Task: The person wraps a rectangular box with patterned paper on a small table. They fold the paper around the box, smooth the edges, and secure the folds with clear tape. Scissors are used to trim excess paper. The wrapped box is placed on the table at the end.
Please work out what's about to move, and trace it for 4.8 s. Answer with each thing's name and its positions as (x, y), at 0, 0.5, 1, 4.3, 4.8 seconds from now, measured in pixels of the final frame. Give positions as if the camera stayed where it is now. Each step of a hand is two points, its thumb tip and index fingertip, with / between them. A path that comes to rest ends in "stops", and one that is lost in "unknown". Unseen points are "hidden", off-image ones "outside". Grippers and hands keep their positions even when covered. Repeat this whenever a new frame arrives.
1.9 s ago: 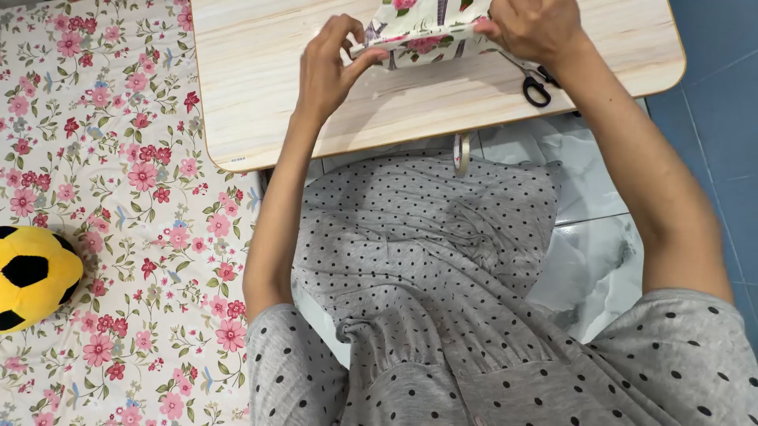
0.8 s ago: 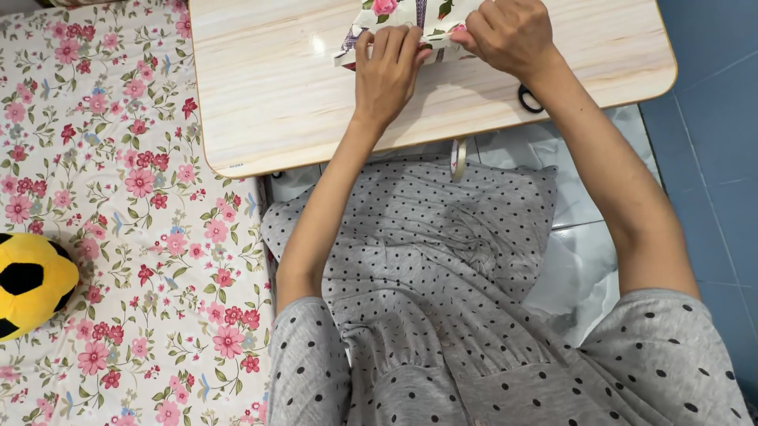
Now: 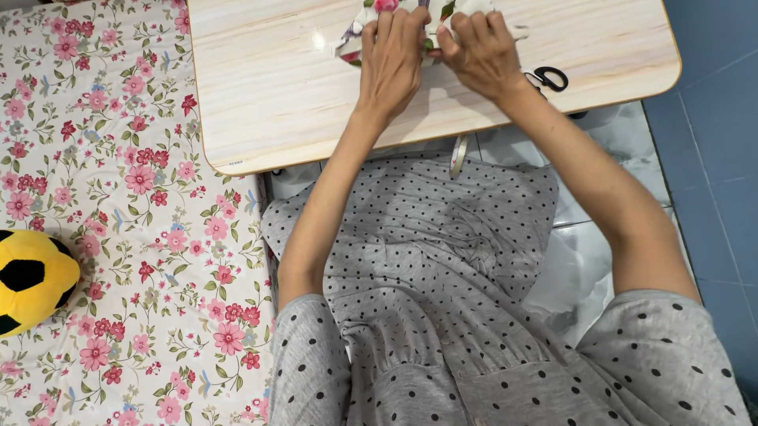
left hand: (420, 39)/(425, 14) (404, 24)/(414, 9) (423, 26)/(420, 1) (413, 10)/(413, 4) (396, 9)/outside
right hand: (436, 52)/(446, 30) (464, 13)/(468, 17) (446, 28)/outside unknown

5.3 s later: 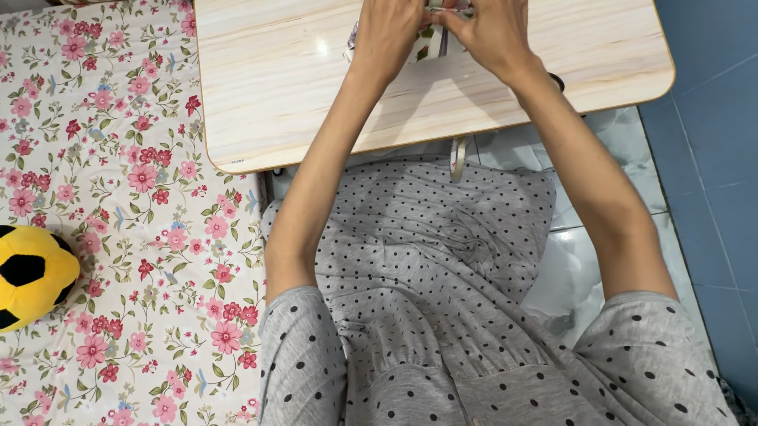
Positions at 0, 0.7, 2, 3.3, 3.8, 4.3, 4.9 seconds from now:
box wrapped in floral Eiffel Tower paper: (432, 24) (425, 26) (437, 31) (435, 49) (438, 49) (441, 48) (441, 38)
left hand: (425, 16)/(416, 4) (420, 55)/(419, 32) (430, 50)/(427, 25) (434, 48)/(425, 41) unknown

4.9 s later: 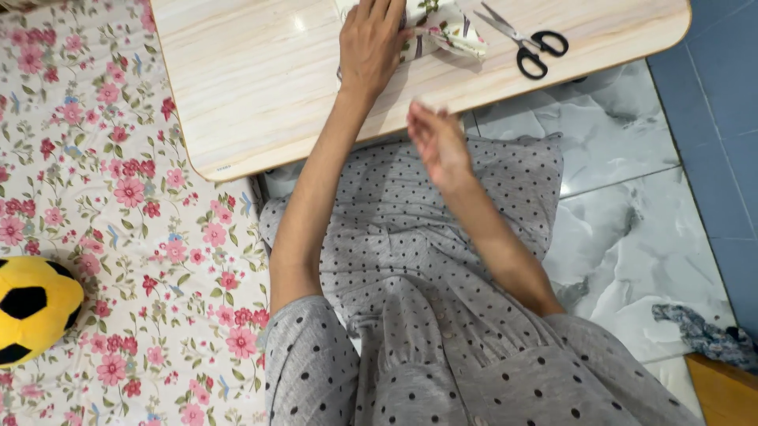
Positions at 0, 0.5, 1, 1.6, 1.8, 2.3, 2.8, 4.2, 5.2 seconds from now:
box wrapped in floral Eiffel Tower paper: (412, 14) (408, 11) (414, 11) (418, 5) (418, 4) outside outside (417, 11) (416, 18)
right hand: (419, 108)/(427, 105) (434, 42)/(454, 31) (418, 40)/(440, 36) (421, 31)/(440, 39) (423, 29)/(443, 37) (418, 23)/(458, 24) (418, 22)/(438, 16) (372, 131)/(363, 138) (411, 127)/(418, 113)

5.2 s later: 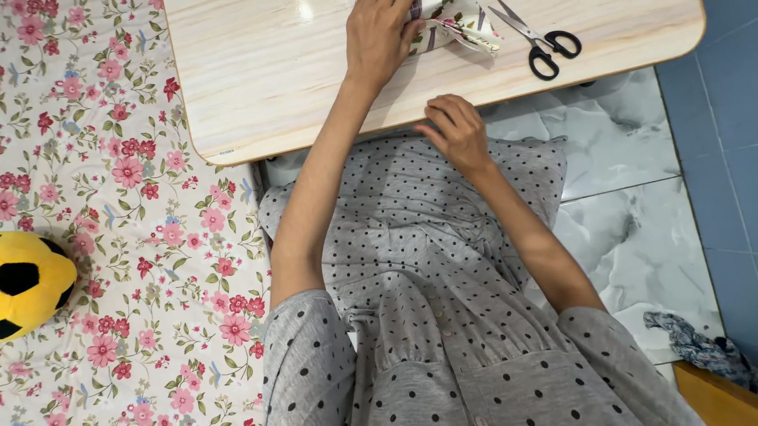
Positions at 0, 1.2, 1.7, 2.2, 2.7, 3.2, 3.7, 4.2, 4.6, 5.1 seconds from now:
box wrapped in floral Eiffel Tower paper: (429, 14) (409, 13) stops
black-handled scissors: (537, 39) (532, 52) (546, 40) (579, 125) (535, 117) (532, 119) (573, 52) (553, 42) stops
roll of clear tape: (464, 131) (464, 131) (466, 135) (476, 152) (483, 161) (483, 160) (458, 153) (454, 156) (448, 163) (446, 162)
left hand: (419, 23)/outside (449, 134)/(446, 128) (472, 125)/(471, 113) (473, 126)/(474, 117) (475, 130)/(478, 124) (480, 135)/(481, 127) (459, 133)/(459, 121) (452, 142)/(451, 126) (448, 146)/(437, 127) (438, 135)/(425, 130)
right hand: (417, 125)/(425, 110) (558, 59)/(561, 44) (550, 65)/(559, 33) (582, 137)/(561, 125) (549, 125)/(533, 121) (548, 129)/(528, 121) (568, 73)/(590, 46) (456, 130)/(455, 108) (447, 128)/(453, 122) (438, 108)/(445, 105)

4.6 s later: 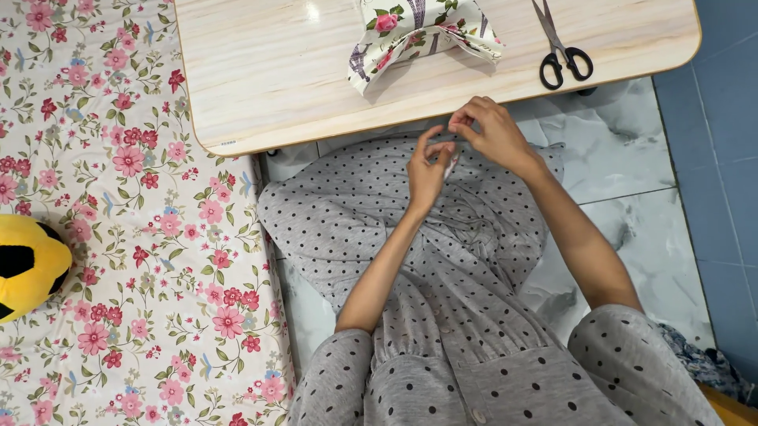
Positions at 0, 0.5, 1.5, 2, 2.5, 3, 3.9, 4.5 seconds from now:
box wrapped in floral Eiffel Tower paper: (417, 15) (417, 15) (417, 15) (417, 15) (420, 14) (415, 13) (385, 26) (390, 19)
roll of clear tape: (450, 163) (448, 162) (435, 139) stops
left hand: (450, 147)/(441, 128) (441, 137)/(428, 132) (438, 135)/(412, 132) (436, 120)/(414, 116) (412, 41)/outside (409, 34)/outside (359, 3)/outside outside
right hand: (451, 129)/(457, 123) (443, 109)/(449, 107) (482, 114)/(492, 119) (479, 120)/(487, 115) (472, 113)/(467, 115) (479, 112)/(480, 115) (406, 1)/(412, 10) outside

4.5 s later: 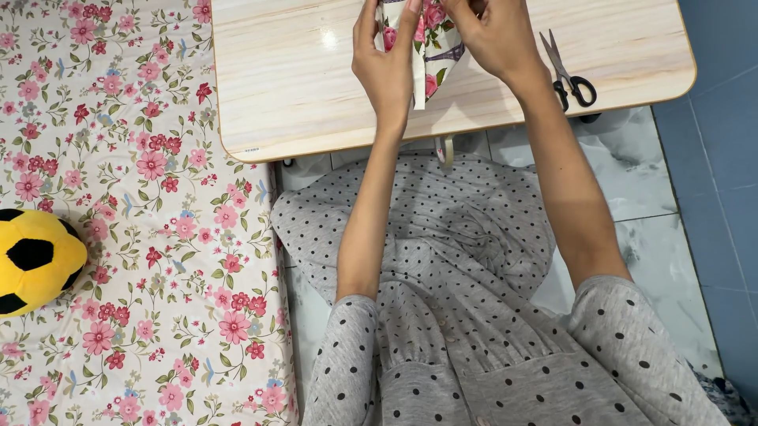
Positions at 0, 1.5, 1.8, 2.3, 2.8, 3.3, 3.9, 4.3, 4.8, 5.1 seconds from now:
box wrapped in floral Eiffel Tower paper: (429, 35) (424, 36) (434, 31) (427, 46) (431, 50) (437, 54) stops
left hand: (413, 12)/outside (405, 21)/outside (395, 59)/(384, 45) (367, 80)/(354, 72) (388, 90)/(392, 81) (408, 108)/(384, 71) (411, 112)/(383, 79) (402, 140)/(386, 84) (380, 114)/(392, 118) (399, 129)/(393, 116)
right hand: outside/(450, 6) outside (476, 10)/(473, 2) (452, 75)/(443, 58) (465, 54)/(485, 17) (487, 94)/(492, 82) (486, 108)/(495, 87) (494, 112)/(497, 64) (417, 147)/(413, 142) (418, 151)/(414, 147)

